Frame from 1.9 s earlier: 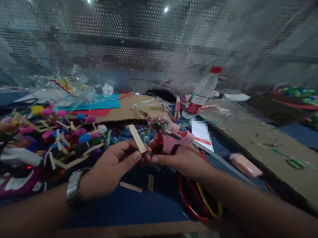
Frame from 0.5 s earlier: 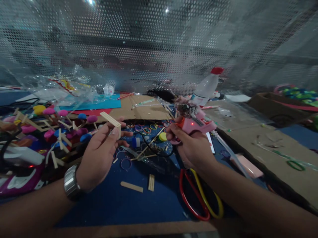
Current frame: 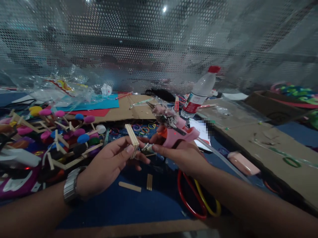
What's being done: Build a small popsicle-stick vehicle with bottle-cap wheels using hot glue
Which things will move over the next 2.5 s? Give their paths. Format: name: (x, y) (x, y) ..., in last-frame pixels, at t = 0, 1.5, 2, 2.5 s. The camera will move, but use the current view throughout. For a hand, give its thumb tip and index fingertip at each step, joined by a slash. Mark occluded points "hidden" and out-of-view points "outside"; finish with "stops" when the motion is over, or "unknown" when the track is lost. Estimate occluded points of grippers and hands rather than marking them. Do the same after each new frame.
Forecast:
pink hot glue gun: (173, 128) hidden hidden (176, 138)
glued popsicle-stick frame: (133, 138) (124, 129) (126, 130) (127, 131)
left hand: (140, 146)/(145, 144) (131, 139)/(139, 136) (129, 140)/(139, 134) (131, 143)/(140, 140)

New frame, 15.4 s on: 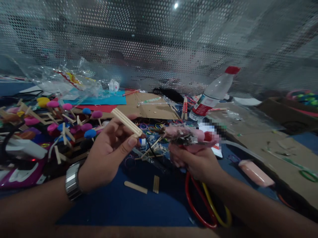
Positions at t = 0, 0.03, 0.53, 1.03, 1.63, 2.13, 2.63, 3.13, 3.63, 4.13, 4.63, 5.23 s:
pink hot glue gun: (190, 137) (190, 136) (169, 130) (152, 124) (179, 124) (183, 126) (188, 129) (189, 130) (188, 131) (191, 134) (191, 137) (191, 137)
glued popsicle-stick frame: (127, 124) (126, 122) (101, 106) (98, 113) (136, 129) (138, 132) (148, 136) (153, 142) (155, 144) (156, 146) (157, 153) (156, 155)
blue and white bottle-cap wheel: (142, 141) (142, 141) (142, 141) (135, 139) (159, 137) (165, 139) (165, 139) (165, 143) (164, 147) (162, 150) (162, 150) (165, 150)
left hand: (138, 136)/(136, 118) (136, 133)/(134, 117) (119, 114)/(108, 109) (121, 119)/(110, 116) (145, 139)/(139, 132) (149, 142)/(146, 139) (148, 147)/(150, 144) (151, 152)/(153, 152) (150, 153)/(152, 153) (151, 153)/(153, 150) (148, 154)/(154, 153) (151, 154)/(154, 151)

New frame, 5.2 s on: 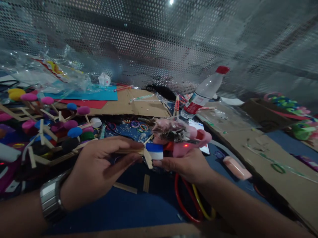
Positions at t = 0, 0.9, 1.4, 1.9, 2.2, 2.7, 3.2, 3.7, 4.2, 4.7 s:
glued popsicle-stick frame: (146, 155) (146, 156) (148, 159) (148, 159) (147, 158) (141, 155) (138, 158) (142, 159) (144, 161) (144, 162)
left hand: (140, 155)/(144, 152) (140, 154)/(146, 150) (141, 156)/(146, 153) (143, 156)/(146, 151) (144, 154)/(145, 149) (144, 159)/(143, 149) (146, 164)/(141, 157) (146, 160)/(140, 160) stops
right hand: (149, 162)/(149, 147) (152, 163)/(151, 146) (152, 166)/(150, 147) (152, 168)/(151, 149) (152, 166)/(151, 150) (152, 166)/(151, 150) (150, 168)/(149, 151) (150, 166)/(153, 153) (152, 171)/(154, 149) (147, 168)/(144, 152)

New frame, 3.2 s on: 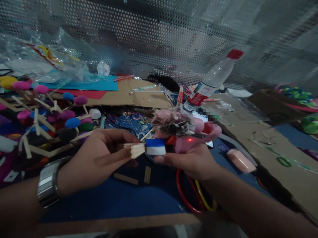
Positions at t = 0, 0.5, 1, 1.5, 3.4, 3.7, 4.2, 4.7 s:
pink hot glue gun: (185, 130) (184, 131) (185, 132) (184, 134) (189, 136) (188, 137) (182, 137) (187, 135)
glued popsicle-stick frame: (137, 149) (142, 150) (143, 153) (144, 154) (148, 157) stops
left hand: (146, 156)/(141, 149) (147, 152)/(139, 152) (148, 153)/(140, 153) (147, 152)/(141, 153) (142, 150)/(140, 156) (143, 151)/(139, 157) (143, 150)/(140, 154) (143, 150)/(141, 154)
right hand: (151, 160)/(149, 143) (151, 158)/(153, 145) (153, 163)/(155, 141) (147, 160)/(144, 144) (157, 157)/(159, 138) (153, 157)/(160, 138) (151, 157)/(147, 134) (156, 156)/(158, 134)

